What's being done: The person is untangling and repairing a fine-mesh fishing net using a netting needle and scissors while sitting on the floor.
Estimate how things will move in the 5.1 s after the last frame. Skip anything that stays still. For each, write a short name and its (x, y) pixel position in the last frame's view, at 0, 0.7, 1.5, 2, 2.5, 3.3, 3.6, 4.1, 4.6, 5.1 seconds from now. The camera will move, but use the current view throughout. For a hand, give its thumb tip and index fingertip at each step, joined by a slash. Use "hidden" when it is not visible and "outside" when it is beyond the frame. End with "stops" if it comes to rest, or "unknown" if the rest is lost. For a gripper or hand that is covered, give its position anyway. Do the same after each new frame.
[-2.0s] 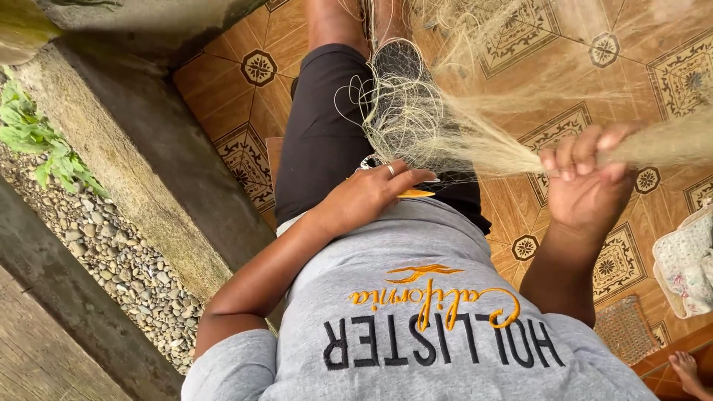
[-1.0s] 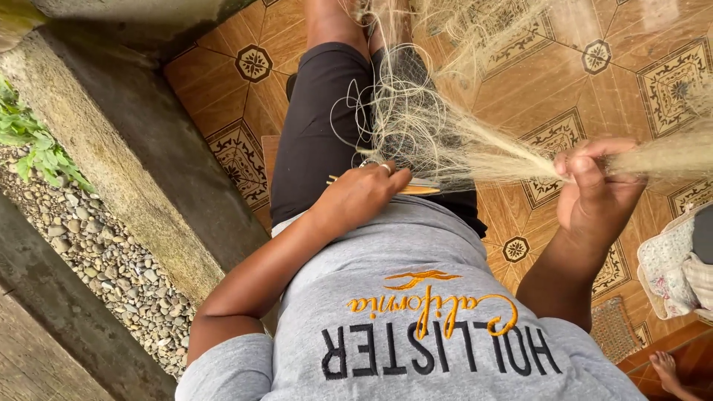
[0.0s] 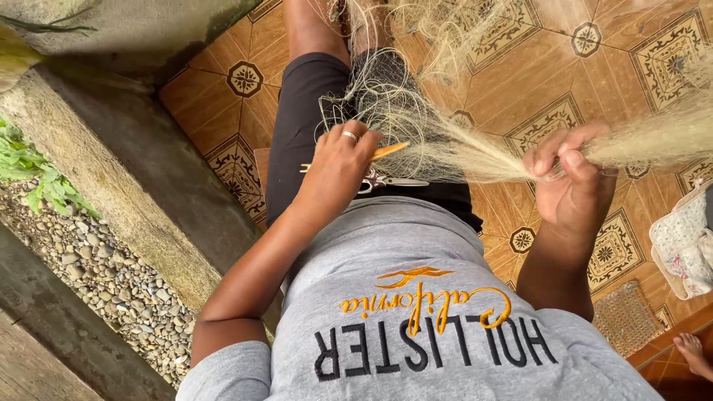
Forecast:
pale fine-mesh fishing net: (468, 145) (477, 152) (471, 144) (464, 142) (436, 99) (447, 101) (455, 100) (458, 98) (449, 92) (461, 100)
orange netting needle: (382, 153) (424, 91) (393, 188) (397, 208) (398, 209) (383, 160) (394, 119) (384, 131) (374, 185) (413, 79)
left hand: (371, 153)/(379, 135) (423, 95)/(421, 90) (384, 185)/(389, 174) (381, 200)/(395, 195) (383, 205)/(397, 193) (403, 175)/(416, 173) (397, 126)/(404, 109) (376, 135)/(382, 126) (357, 181)/(374, 160) (432, 103)/(428, 42)
right hand: (568, 155)/(572, 150) (562, 178)/(569, 144) (547, 177)/(567, 131) (556, 162)/(565, 152) (558, 174)/(557, 176) (568, 174)/(529, 165) (547, 200)/(516, 210) (645, 183)/(617, 203) (602, 250)/(581, 252) (563, 307)/(530, 310)

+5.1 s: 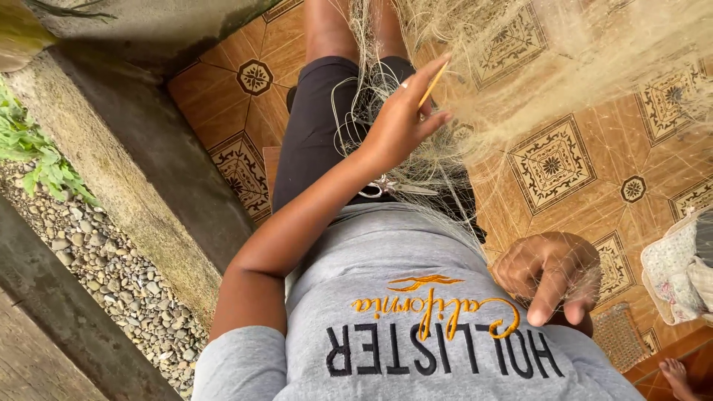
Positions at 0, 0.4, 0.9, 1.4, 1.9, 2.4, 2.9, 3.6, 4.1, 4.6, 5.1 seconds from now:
pale fine-mesh fishing net: (479, 111) (480, 100) (471, 100) (461, 100) (463, 102) (459, 100) (451, 105) (451, 123) (458, 125) (479, 126) (489, 124)
orange netting needle: (430, 88) (373, 60) (317, 74) (319, 80) (320, 38) (413, 183) (470, 233) (469, 240) (450, 178) (448, 113) (458, 71)
left hand: (447, 113)/(448, 53) (397, 67)/(396, 56) (346, 70)/(346, 70) (346, 74)/(344, 78) (350, 33)/(351, 31) (413, 156)/(434, 144) (454, 213)/(488, 204) (461, 224)/(492, 222) (455, 188)/(477, 149) (443, 112)/(455, 93) (452, 71)/(449, 67)
right hand: (573, 317)/(541, 319) (620, 258)/(611, 248) (653, 155)/(651, 160) (662, 142)/(661, 140) (676, 119)/(682, 115) (652, 127)/(643, 131) (548, 177)/(581, 112) (616, 144)/(612, 149) (598, 168)/(604, 162) (636, 188)/(618, 182) (670, 197)/(655, 192)

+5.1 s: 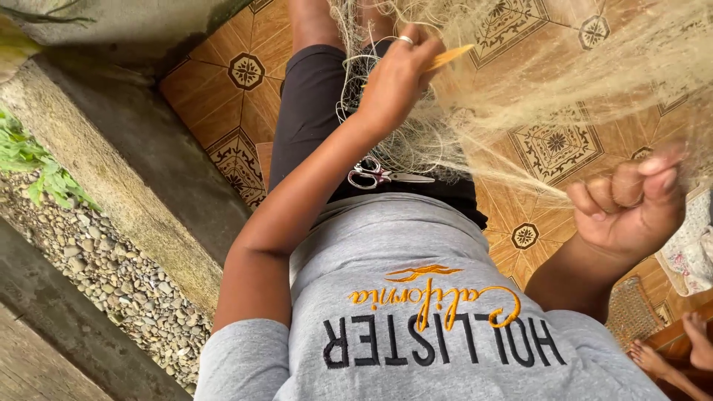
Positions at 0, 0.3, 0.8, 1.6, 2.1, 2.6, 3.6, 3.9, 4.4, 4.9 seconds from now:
pale fine-mesh fishing net: (479, 111) (475, 113) (473, 109) (461, 108) (452, 113) (450, 122) (463, 141) (461, 144) (457, 125) (431, 102)
orange netting needle: (446, 58) (397, 36) (379, 51) (405, 161) (439, 192) (452, 204) (463, 237) (468, 268) (469, 254) (469, 259)
left hand: (440, 58)/(437, 54) (406, 40)/(402, 27) (394, 55)/(386, 46) (395, 148)/(409, 132) (421, 168)/(436, 162) (433, 182)/(444, 175) (441, 220)/(462, 213) (456, 264)/(479, 253) (455, 254)/(475, 243) (453, 256)/(470, 251)
right hand: (669, 178)/(653, 173) (708, 139)/(710, 126) (696, 131)/(707, 107) (683, 146)/(672, 146) (689, 181)/(641, 118) (603, 155)/(592, 159) (582, 138)/(561, 147) (562, 133)/(600, 96) (541, 133)/(650, 114) (430, 128)/(466, 64)

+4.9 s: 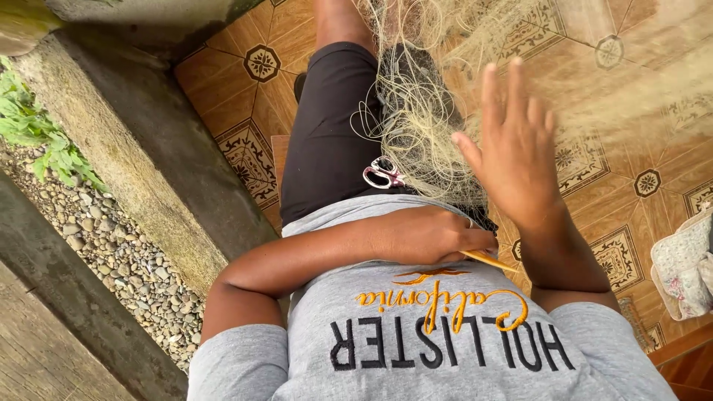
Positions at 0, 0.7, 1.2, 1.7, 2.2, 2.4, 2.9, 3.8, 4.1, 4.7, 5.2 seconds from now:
pale fine-mesh fishing net: (457, 100) (480, 140) (484, 141) (493, 136) (505, 124) (505, 125) (501, 116) (503, 89) (506, 87) (503, 90) (484, 104)
orange netting needle: (483, 260) (438, 97) (443, 95) (443, 128) (462, 121) (471, 116) (452, 101) (426, 95) (422, 94) (420, 95) (395, 110)
left hand: (467, 255)/(485, 252) (429, 101)/(454, 69) (437, 89)/(436, 84) (451, 112)/(463, 94) (484, 147)/(494, 145) (492, 129)/(494, 105) (477, 114)/(472, 127) (459, 108)/(475, 112) (457, 107)/(473, 112) (457, 108)/(473, 109) (433, 116)/(434, 86)
right hand: (452, 127)/(495, 65) (503, 180)/(505, 174) (507, 189)/(510, 180) (507, 201)/(505, 190) (502, 201)/(497, 189) (497, 202)/(495, 190) (512, 135)/(535, 167) (498, 134)/(481, 117) (493, 137)/(480, 121) (474, 129)/(478, 126) (486, 139)/(490, 135)

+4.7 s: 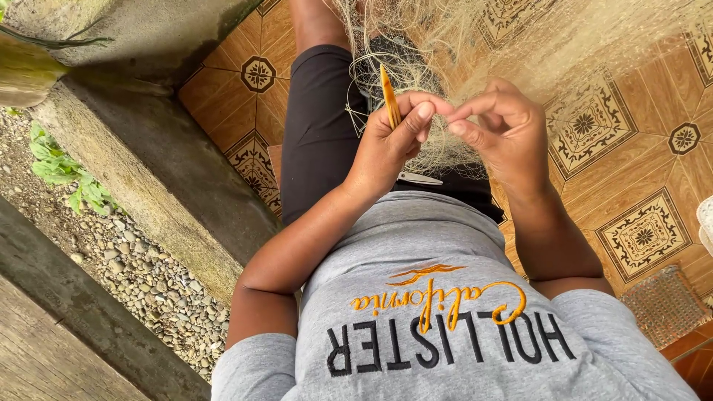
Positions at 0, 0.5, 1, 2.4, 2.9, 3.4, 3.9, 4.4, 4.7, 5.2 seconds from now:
pale fine-mesh fishing net: (474, 80) (459, 97) (460, 108) (477, 105) (477, 103) (476, 102) (478, 100) (478, 100) (477, 101) (472, 108)
orange netting needle: (389, 98) (367, 116) (379, 178) (434, 196) (436, 194) (435, 189) (436, 183) (436, 180) (436, 178) (364, 184)
white-handled scissors: (410, 177) (410, 177) (391, 181) (456, 181) (453, 176) (454, 171) (452, 164) (452, 165) (451, 163) (373, 187)
left hand: (427, 107)/(445, 105) (406, 117)/(402, 88) (367, 175)/(378, 165) (451, 205)/(448, 188) (443, 200)/(444, 171) (442, 187)/(446, 157) (434, 184)/(436, 161) (428, 184)/(433, 165) (432, 181)/(432, 163) (343, 197)/(351, 183)
right hand: (453, 123)/(457, 119) (465, 131)/(469, 127) (495, 118)/(503, 116) (507, 131)/(515, 133) (505, 138)/(512, 138) (506, 141)/(514, 139) (502, 142)/(509, 140) (499, 144)/(507, 143) (500, 142)/(507, 140) (521, 133)/(532, 133)

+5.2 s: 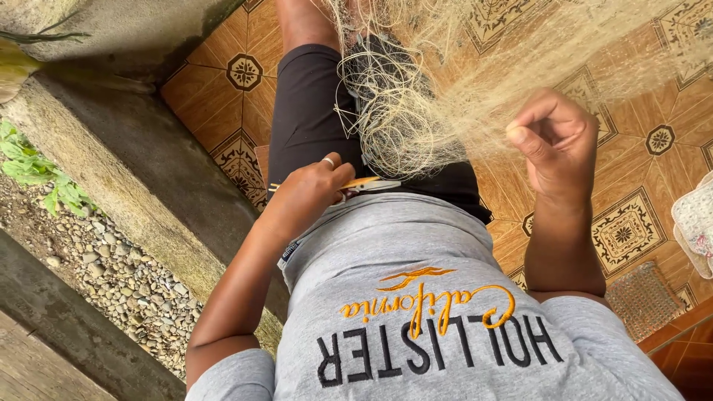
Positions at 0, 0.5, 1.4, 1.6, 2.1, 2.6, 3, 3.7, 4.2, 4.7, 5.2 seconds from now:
pale fine-mesh fishing net: (462, 106) (460, 102) (457, 97) (450, 90) (438, 65) (427, 73) (433, 91) (438, 99) (437, 106) (436, 95) (428, 84)
orange netting needle: (354, 183) (379, 78) (369, 55) (370, 77) (327, 89) (360, 97) (327, 68) (342, 54) (349, 102) (319, 88) (302, 76)
white-handled scissors: (363, 186) (346, 185) stops
left hand: (333, 195)/(341, 182) (401, 91)/(421, 85) (398, 59)/(405, 68) (396, 71)/(397, 79) (363, 90)/(366, 93) (389, 108)/(401, 106) (356, 66)/(361, 71) (368, 50)/(370, 55) (379, 103)/(376, 88) (346, 87)/(349, 90) (334, 74)/(336, 79)
right hand: (511, 131)/(522, 131) (491, 140)/(503, 138) (481, 140)/(491, 139) (483, 120)/(475, 109) (452, 103)/(477, 46) (435, 129)/(448, 71) (456, 104)/(492, 48) (476, 97)/(510, 37) (481, 109)/(519, 53) (466, 118)/(488, 57) (456, 100)/(486, 46)

